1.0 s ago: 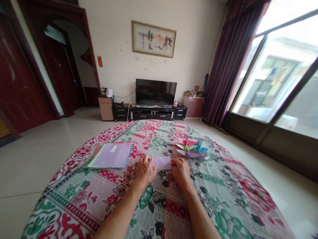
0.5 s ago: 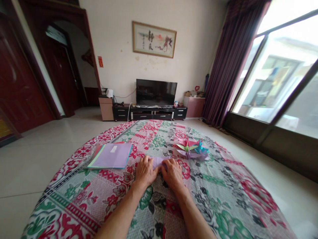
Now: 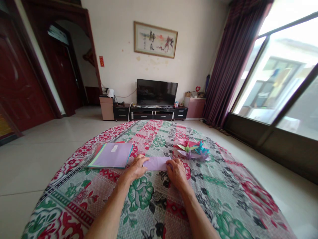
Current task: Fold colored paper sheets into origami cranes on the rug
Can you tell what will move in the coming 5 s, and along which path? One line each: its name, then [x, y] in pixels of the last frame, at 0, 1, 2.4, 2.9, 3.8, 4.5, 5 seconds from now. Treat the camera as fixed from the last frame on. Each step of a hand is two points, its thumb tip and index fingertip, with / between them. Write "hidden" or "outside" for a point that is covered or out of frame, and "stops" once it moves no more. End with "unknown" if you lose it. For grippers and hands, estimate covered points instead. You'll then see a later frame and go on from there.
folded purple paper sheet: [158, 163] [160, 163] [159, 148] [161, 148] [161, 149] [165, 152] [164, 157]
left hand: [143, 167]/[150, 160] [153, 163]/[153, 151] [153, 154]/[153, 156] [155, 155]/[155, 156] [153, 153]/[151, 154] [156, 156]/[156, 156] [156, 158]/[158, 156]
right hand: [169, 166]/[166, 164] [171, 164]/[170, 156] [170, 154]/[168, 155] [171, 155]/[171, 157] [170, 157]/[171, 159] [173, 158]/[172, 158] [171, 159]/[169, 157]

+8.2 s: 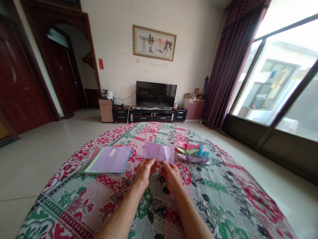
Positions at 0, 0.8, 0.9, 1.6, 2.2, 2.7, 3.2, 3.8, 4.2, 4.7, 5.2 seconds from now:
left hand: [156, 158]/[153, 161] [158, 160]/[157, 163] [158, 160]/[157, 164] [158, 162]/[160, 163] [159, 164]/[160, 165] [160, 165]/[161, 166] [161, 163]/[162, 166] [156, 158]/[155, 161] [156, 159]/[157, 161] [155, 161]/[152, 155] [156, 162]/[157, 159]

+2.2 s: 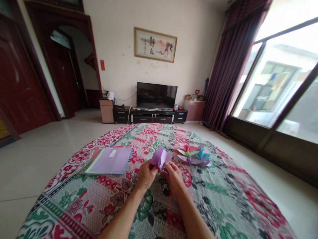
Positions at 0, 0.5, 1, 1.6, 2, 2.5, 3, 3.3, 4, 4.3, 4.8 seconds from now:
left hand: [159, 166]/[160, 167] [161, 166]/[161, 167] [161, 165]/[162, 168] [157, 160]/[156, 163] [156, 161]/[158, 163] [155, 163]/[153, 157] [157, 164]/[158, 161] stops

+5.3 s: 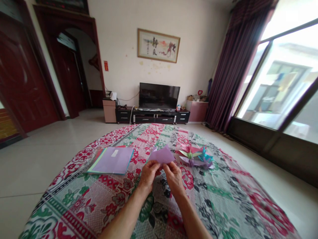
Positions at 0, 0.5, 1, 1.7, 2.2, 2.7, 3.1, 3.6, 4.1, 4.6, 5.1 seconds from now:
folded purple paper sheet: [162, 156] [161, 157] [162, 157] [164, 158] [163, 160] [164, 163] [164, 165] [159, 170] [163, 162] [166, 159] [167, 159]
left hand: [161, 163]/[159, 164] [160, 163]/[158, 167] [162, 165]/[161, 166] [161, 164]/[161, 168] [161, 165]/[157, 153] [161, 164]/[161, 161] [160, 166]/[162, 164] [157, 163]/[156, 167] [153, 156]/[152, 155] [165, 170]/[165, 167] [165, 170]/[165, 168]
right hand: [164, 164]/[163, 167] [166, 162]/[164, 163] [167, 163]/[164, 161] [164, 165]/[163, 164] [166, 164]/[169, 154] [167, 165]/[166, 161] [167, 164]/[168, 158] [164, 166]/[163, 163] [165, 164]/[168, 164] [168, 161]/[170, 164] [168, 162]/[170, 165]

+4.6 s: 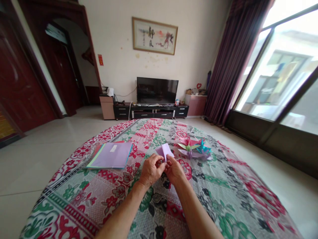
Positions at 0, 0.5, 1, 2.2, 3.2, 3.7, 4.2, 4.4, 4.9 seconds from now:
folded purple paper sheet: [165, 152] [166, 152] [166, 152] [162, 156] [163, 157] [161, 162] [160, 165] [160, 165] [159, 161]
left hand: [164, 162]/[164, 160] [163, 163]/[164, 161] [161, 159]/[161, 156] [156, 156]/[160, 154] [158, 158]/[162, 156] [158, 156]/[161, 155] [159, 157]/[160, 157] [159, 157]/[160, 157] [153, 152]/[153, 155]
right hand: [167, 154]/[169, 157] [166, 155]/[169, 158] [164, 157]/[165, 156] [161, 157]/[160, 157] [163, 158]/[160, 154] [163, 158]/[161, 158] [163, 156]/[161, 157] [163, 157]/[160, 157] [165, 157]/[166, 149]

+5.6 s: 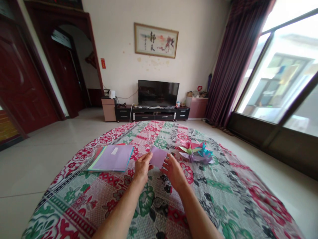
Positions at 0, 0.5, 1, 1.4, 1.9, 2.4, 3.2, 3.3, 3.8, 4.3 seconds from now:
folded purple paper sheet: [158, 157] [160, 158] [160, 158] [162, 159] [164, 158] [158, 165] [163, 155] [162, 156] [163, 158] [158, 162]
left hand: [152, 153]/[152, 153] [156, 158]/[155, 162] [158, 158]/[157, 161] [157, 157]/[158, 159] [158, 157]/[159, 154] [157, 156]/[156, 161] [160, 160]/[158, 163] [160, 160]/[158, 164] [151, 153]/[150, 155] [160, 160]/[160, 160]
right hand: [169, 155]/[165, 153] [166, 158]/[169, 153] [162, 160]/[166, 153] [162, 161]/[166, 152] [164, 163]/[163, 158] [159, 167]/[158, 165] [162, 163]/[161, 162] [161, 164]/[160, 162] [162, 166]/[163, 167] [161, 163]/[160, 164]

